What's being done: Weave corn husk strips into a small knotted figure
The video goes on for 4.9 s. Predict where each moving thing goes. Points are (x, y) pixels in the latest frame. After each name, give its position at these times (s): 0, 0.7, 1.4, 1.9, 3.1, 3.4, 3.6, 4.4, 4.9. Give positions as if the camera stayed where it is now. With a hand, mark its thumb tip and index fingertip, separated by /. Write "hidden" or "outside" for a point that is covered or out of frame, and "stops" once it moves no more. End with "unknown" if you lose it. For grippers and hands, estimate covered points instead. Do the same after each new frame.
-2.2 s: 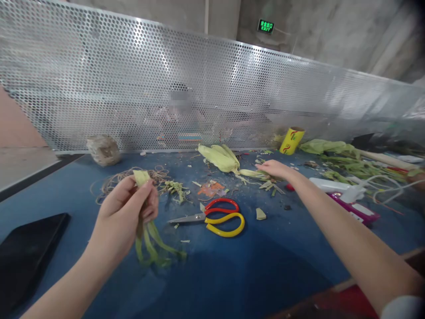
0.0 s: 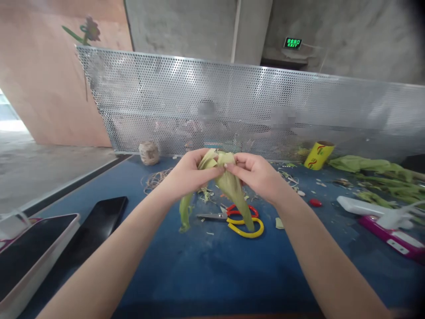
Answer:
scissors with red and yellow handles: (232, 219) (232, 219) (232, 219) (231, 219) (256, 191) (248, 203) (246, 205) stops
bundle of narrow corn husk strips: (186, 202) (184, 216) (177, 215) (177, 212) (172, 206) (176, 207) (178, 212) (175, 218) (174, 217)
single corn husk leaf: (232, 187) (227, 199) (203, 186) (206, 190) (198, 186) (197, 196) (201, 202) stops
left hand: (226, 170)/(217, 170) (219, 183)/(212, 183) (200, 178)/(193, 183) (202, 178)/(193, 184) (194, 173)/(186, 177) (195, 175)/(192, 179) (203, 182)/(200, 186) stops
right hand: (224, 166)/(223, 172) (218, 176)/(216, 179) (247, 225)/(240, 219) (253, 222)/(242, 217) (247, 195)/(253, 189) (243, 210)/(240, 207) (243, 214)/(241, 211) (241, 209)/(241, 213) (239, 212)/(248, 215)

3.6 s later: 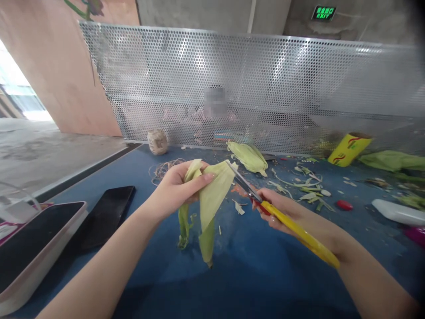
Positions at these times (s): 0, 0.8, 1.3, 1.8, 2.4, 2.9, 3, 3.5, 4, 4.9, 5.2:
scissors with red and yellow handles: (266, 205) (266, 205) (265, 203) (265, 204) (264, 205) (245, 221) (242, 223) stops
bundle of narrow corn husk strips: (184, 211) (180, 217) (179, 216) (181, 217) (180, 219) (156, 184) (156, 184) (141, 182) (166, 207) (187, 181) (195, 182)
single corn husk leaf: (211, 199) (213, 199) (211, 199) (214, 203) (213, 208) (168, 146) (168, 146) (149, 147) (200, 177) (231, 187) (234, 194)
left hand: (214, 176)/(210, 181) (217, 181)/(211, 185) (214, 179)/(209, 182) (220, 184)/(208, 192) (223, 189)/(208, 199) (149, 132)/(143, 133) (149, 133)/(143, 134) (129, 134)/(122, 135) (188, 158)/(187, 144) (211, 175)/(210, 183) (219, 182)/(216, 184)
right hand: (263, 217)/(258, 212) (262, 212)/(259, 214) (259, 214)/(267, 217) (260, 214)/(264, 216) (261, 214)/(264, 219) (254, 229)/(254, 219) (248, 213)/(243, 212) (196, 196)/(191, 199) (281, 160)/(279, 153) (225, 177)/(237, 184) (226, 175)/(233, 187)

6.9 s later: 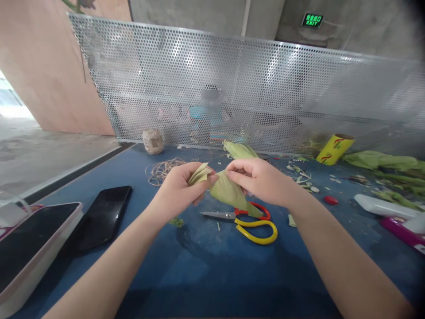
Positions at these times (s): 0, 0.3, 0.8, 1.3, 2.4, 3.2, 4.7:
bundle of narrow corn husk strips: (198, 177) (203, 184) (203, 186) (187, 172) (184, 188) (184, 201) (190, 216)
single corn husk leaf: (230, 192) (234, 200) (234, 196) (227, 185) (207, 154) (211, 180) (227, 197)
left hand: (217, 180)/(214, 183) (219, 184)/(216, 189) (211, 183)/(218, 181) (218, 179)/(212, 162) (179, 141)/(170, 152) (195, 154)/(183, 168) (224, 182)/(226, 161)

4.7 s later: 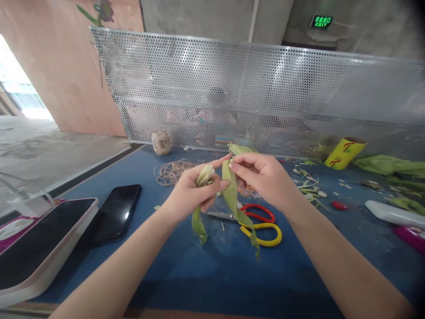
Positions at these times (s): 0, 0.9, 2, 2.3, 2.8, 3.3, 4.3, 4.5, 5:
bundle of narrow corn husk strips: (197, 213) (205, 192) (196, 172) (203, 179) (182, 169) (196, 195) (207, 201) (210, 198) (205, 201)
single corn husk leaf: (232, 197) (231, 169) (226, 180) (224, 176) (205, 161) (209, 162) (230, 198) (225, 186) hidden
left hand: (229, 183)/(232, 163) (225, 185)/(232, 185) (222, 175)/(217, 175) (221, 178)/(215, 179) (213, 163)/(202, 171) (209, 161)/(198, 164) (200, 173)/(199, 166) (208, 168)/(210, 164) (214, 167)/(214, 170)
right hand: (230, 165)/(229, 175) (234, 161)/(238, 177) (224, 175)/(228, 175) (226, 173)/(231, 175) (270, 152)/(269, 154) (311, 156)/(311, 155) (225, 189)/(212, 164) (231, 191)/(215, 160) (229, 199)/(219, 163)

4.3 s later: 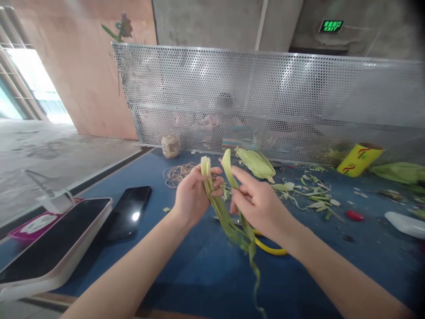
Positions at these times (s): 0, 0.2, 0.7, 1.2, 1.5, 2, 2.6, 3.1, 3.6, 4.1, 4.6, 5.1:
bundle of narrow corn husk strips: (216, 204) (219, 201) (214, 204) (220, 206) (216, 207) (221, 216) (222, 228) (217, 231) (216, 233) (219, 225) (220, 223) (219, 221)
single corn husk leaf: (239, 202) (234, 190) hidden hidden hidden hidden hidden hidden hidden hidden hidden hidden
left hand: (210, 177)/(209, 169) (218, 171)/(219, 168) (224, 171)/(223, 174) (226, 172)/(231, 173) (229, 173)/(235, 174) (233, 176)/(233, 193) (241, 188)/(236, 195) (239, 187)/(236, 200) (239, 190)/(235, 192) (241, 190)/(238, 200) (242, 188)/(235, 203) (240, 183)/(240, 194)
right hand: (234, 193)/(221, 168) (239, 195)/(224, 165) (237, 203)/(227, 167) (226, 210)/(223, 177) (239, 181)/(234, 162) (239, 179)/(227, 177) (238, 183)/(229, 175) (238, 184)/(226, 176) (240, 185)/(229, 178) (244, 183)/(232, 177) (239, 187)/(228, 181) (248, 174)/(243, 177)

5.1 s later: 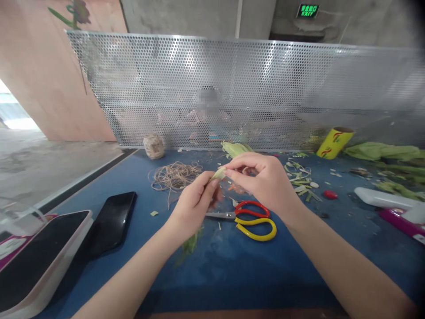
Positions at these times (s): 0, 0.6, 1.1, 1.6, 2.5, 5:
scissors with red and yellow handles: (239, 217) (238, 219) (240, 218) (240, 217) (254, 197) (315, 167)
bundle of narrow corn husk strips: (201, 223) (191, 221) (192, 221) (193, 220) (183, 227) (263, 170)
left hand: (220, 182)/(222, 192) (211, 174)/(209, 187) (210, 175)/(212, 187) (210, 175)/(213, 187) (211, 178)/(205, 189) (295, 151)/(292, 153)
right hand: (227, 173)/(222, 176) (247, 214)/(235, 198) (257, 227)/(237, 206) (256, 224)/(237, 205) (244, 204)/(247, 193) (311, 168)/(320, 179)

